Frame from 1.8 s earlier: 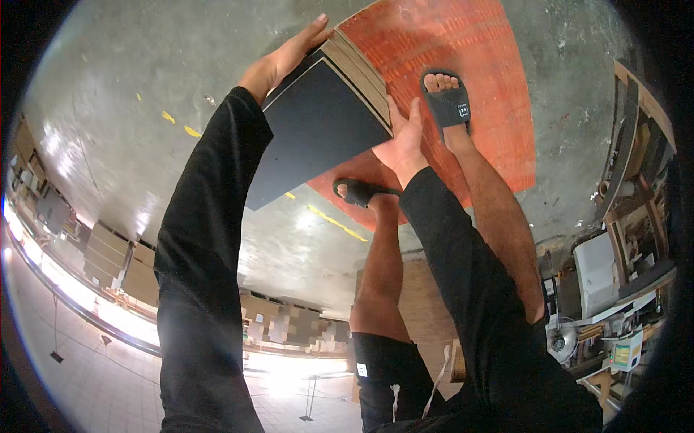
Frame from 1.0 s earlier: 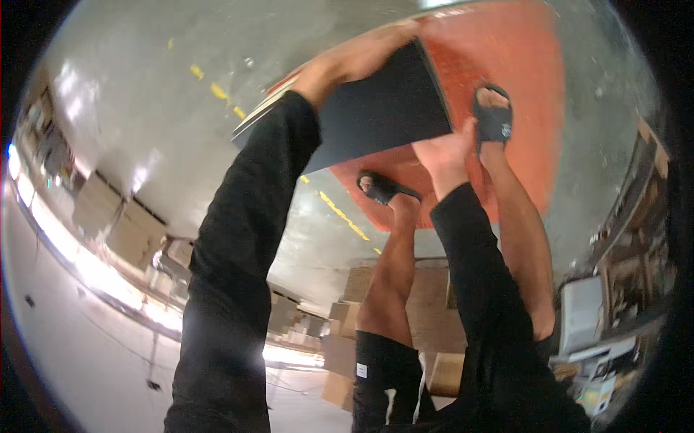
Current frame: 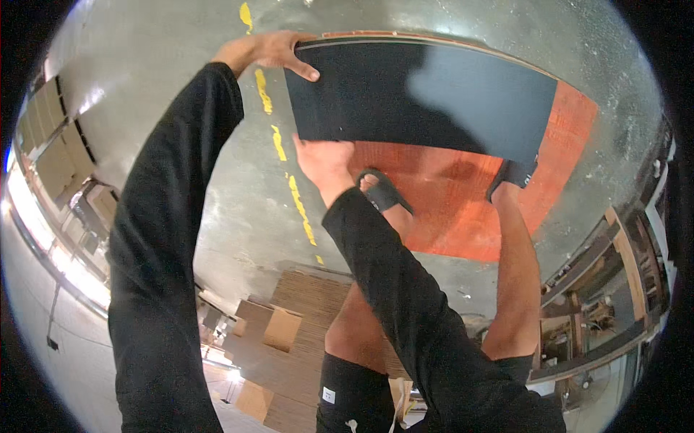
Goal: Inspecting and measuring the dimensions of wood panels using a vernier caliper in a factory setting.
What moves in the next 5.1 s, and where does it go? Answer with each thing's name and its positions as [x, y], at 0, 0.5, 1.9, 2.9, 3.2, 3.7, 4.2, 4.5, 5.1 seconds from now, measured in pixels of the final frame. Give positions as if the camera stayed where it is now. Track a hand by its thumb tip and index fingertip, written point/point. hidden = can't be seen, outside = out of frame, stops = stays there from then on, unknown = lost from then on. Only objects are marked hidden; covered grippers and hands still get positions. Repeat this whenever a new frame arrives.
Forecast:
stack of dark laminated panels: [425, 92] [431, 86] [428, 81] [410, 81] stops
left hand: [305, 85]/[311, 47] [333, 73]/[334, 42] [316, 75]/[324, 81] [331, 96]/[329, 100] [354, 168]/[343, 161] [363, 349]/[365, 343] [493, 329]/[471, 275] [509, 372]/[507, 347] [487, 347]/[483, 338]
right hand: [293, 140]/[300, 127] [313, 117]/[311, 104] [551, 100]/[538, 97] [310, 35]/[331, 25] [333, 51]/[337, 26] unknown

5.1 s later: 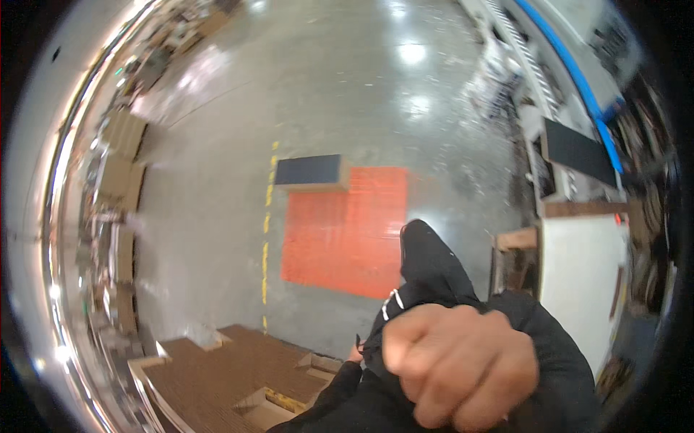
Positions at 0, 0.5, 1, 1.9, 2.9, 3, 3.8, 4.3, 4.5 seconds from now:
black laminated panel: hidden [559, 401] [559, 401] [559, 401] [539, 408] [536, 408] [526, 412] [541, 417] [552, 413]
dark grey laminated panel: [580, 154] [580, 154] [580, 154] [587, 199] [568, 302] stops
blue utility knife: hidden [557, 369] [557, 369] [557, 369] [557, 369] [557, 369] [548, 353] [563, 374] [562, 382]
left hand: [369, 338]/[368, 337] [394, 272]/[394, 270] [502, 200]/[497, 193] [536, 197]/[532, 197] [535, 388]/[539, 376] [534, 393]/[539, 379] [544, 357]/[546, 353] [564, 383]/[565, 371] [558, 395]/[559, 387]

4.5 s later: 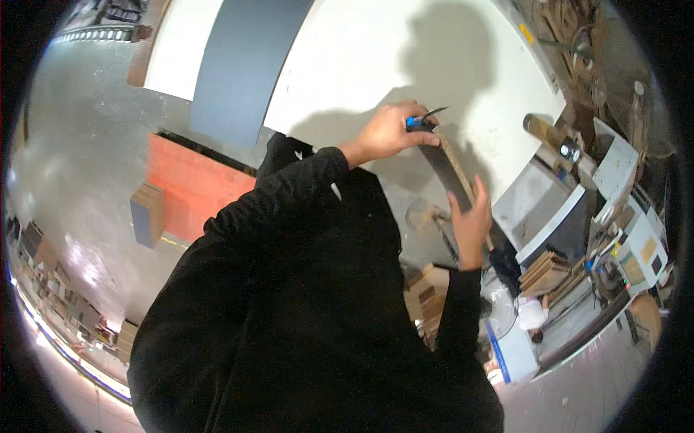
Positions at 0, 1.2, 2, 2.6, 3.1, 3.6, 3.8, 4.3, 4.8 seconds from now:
black laminated panel: [453, 182] [399, 127] [401, 125] [403, 123] [401, 121] [393, 105] [395, 101] [404, 107] [403, 108]
blue utility knife: [418, 121] [401, 163] [406, 162] [404, 153] [406, 161] [401, 164] [399, 163] stops
left hand: [438, 144]/[432, 123] [401, 171]/[408, 159] [403, 171]/[408, 159] [400, 160]/[408, 152] [402, 170]/[407, 157] [401, 170]/[404, 174] [398, 173]/[406, 184] [392, 173]/[394, 164] [392, 171]/[394, 161]
right hand: [454, 196]/[478, 179] [426, 171]/[428, 147] [426, 172]/[429, 146] [425, 171]/[430, 146] [424, 171]/[427, 145] [407, 167]/[422, 145] [405, 166]/[418, 146] [414, 171]/[418, 148] [414, 167]/[419, 147]

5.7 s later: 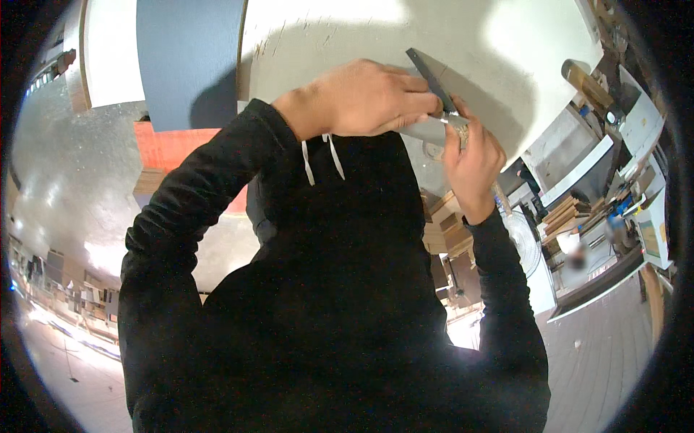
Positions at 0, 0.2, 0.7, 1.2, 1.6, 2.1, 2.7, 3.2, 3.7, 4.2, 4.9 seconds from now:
black laminated panel: [450, 110] [450, 110] [462, 130] [476, 147] [487, 156] [488, 159] [489, 161] [490, 160] [492, 161] [484, 153] [512, 177]
blue utility knife: [432, 117] [437, 118] [429, 117] [423, 113] [419, 110] [418, 108] [412, 100] [406, 91] [355, 78] outside outside
left hand: [420, 121]/[430, 106] [432, 128]/[432, 111] [442, 135]/[431, 133] [431, 125]/[426, 116] [432, 125]/[428, 130] [424, 123]/[418, 119] [417, 119]/[425, 98] [426, 101]/[411, 109] [369, 47]/[369, 64] outside [450, 112]/[408, 122]
right hand: [452, 128]/[458, 99] [453, 124]/[463, 96] [449, 125]/[457, 101] [446, 123]/[457, 99] [445, 124]/[454, 100] [442, 123]/[453, 98] [439, 125]/[451, 104] [446, 122]/[451, 107] [449, 117]/[454, 104] [429, 111]/[436, 95] [455, 144]/[484, 123]

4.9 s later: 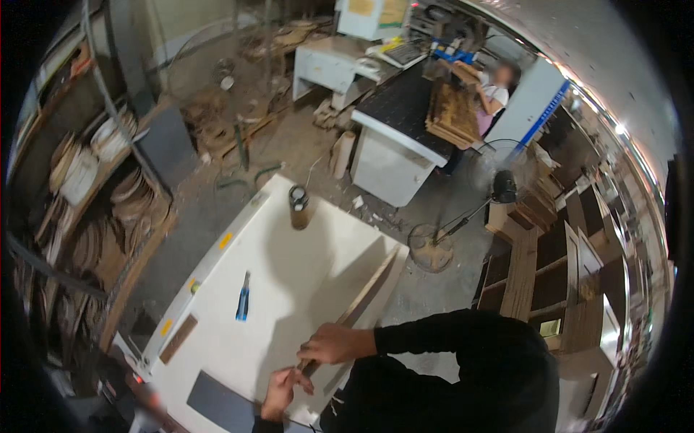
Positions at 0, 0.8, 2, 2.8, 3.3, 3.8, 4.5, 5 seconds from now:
black laminated panel: [356, 306] [409, 236] [355, 330] [335, 335] stops
left hand: [297, 371]/[306, 383] outside [369, 353]/[340, 336] [319, 363]/[325, 369] [316, 362]/[320, 365] [314, 369]/[298, 364] [309, 373]/[300, 372] [308, 363]/[317, 366]
right hand: [315, 366]/[303, 354] [445, 175]/[429, 193] [361, 290]/[357, 300] [326, 327]/[335, 331] [320, 326]/[330, 330] [319, 327]/[328, 331] [313, 332]/[321, 334] [312, 328]/[320, 331]

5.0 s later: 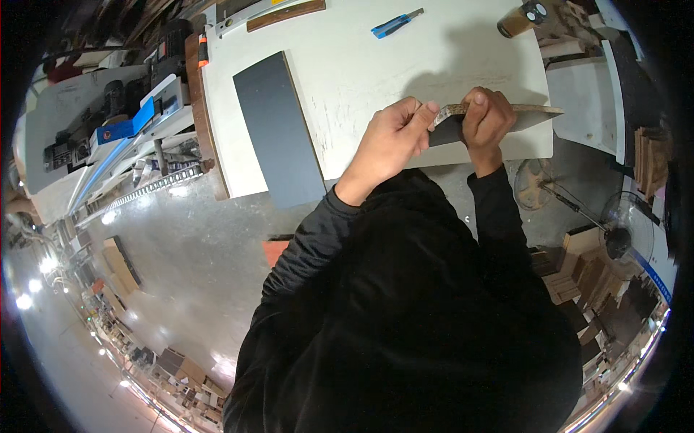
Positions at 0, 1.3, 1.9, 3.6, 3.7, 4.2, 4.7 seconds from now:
black laminated panel: [486, 119] [455, 127] [454, 122] [461, 135] [464, 134] [469, 138] [469, 142]
blue utility knife: [395, 24] [395, 24] [395, 24] [395, 24] [395, 24] [401, 26] [334, 113]
left hand: [430, 113]/[430, 128] [223, 210]/[235, 214] [200, 204]/[208, 207] [396, 157]/[377, 139] [381, 149]/[373, 131] [404, 40]/[388, 20] [336, 121]/[339, 121]
right hand: [476, 90]/[471, 103] [428, 102]/[436, 110] [386, 138]/[421, 125] [401, 146]/[402, 140] [391, 142]/[400, 136] [399, 147]/[398, 138] [398, 149]/[396, 138]

